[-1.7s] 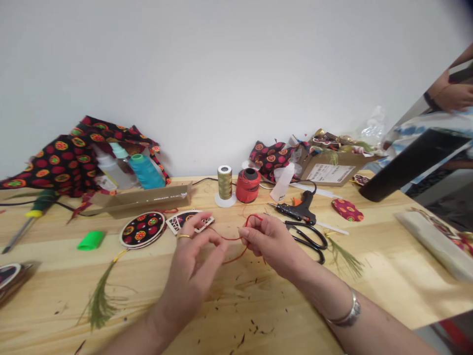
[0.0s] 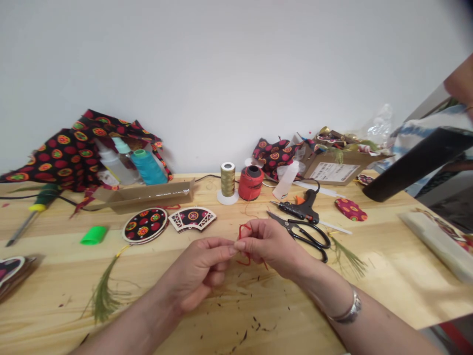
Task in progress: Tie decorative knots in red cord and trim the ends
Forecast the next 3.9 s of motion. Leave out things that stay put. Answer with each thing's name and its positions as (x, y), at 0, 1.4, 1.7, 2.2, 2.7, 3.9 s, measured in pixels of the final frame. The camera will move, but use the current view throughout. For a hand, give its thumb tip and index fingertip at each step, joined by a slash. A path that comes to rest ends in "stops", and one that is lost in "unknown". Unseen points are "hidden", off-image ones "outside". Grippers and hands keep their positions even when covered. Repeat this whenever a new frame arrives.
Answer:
short red cord: (245, 243) (229, 233) (235, 233) (242, 233) stops
left hand: (242, 248)/(241, 252) (227, 232)/(222, 238) (231, 233)/(230, 235) (240, 242)/(244, 244) stops
right hand: (234, 245)/(245, 244) (232, 268)/(234, 274) (237, 233)/(236, 233) (234, 231)/(243, 238) (238, 230)/(244, 236) (234, 233)/(241, 240)

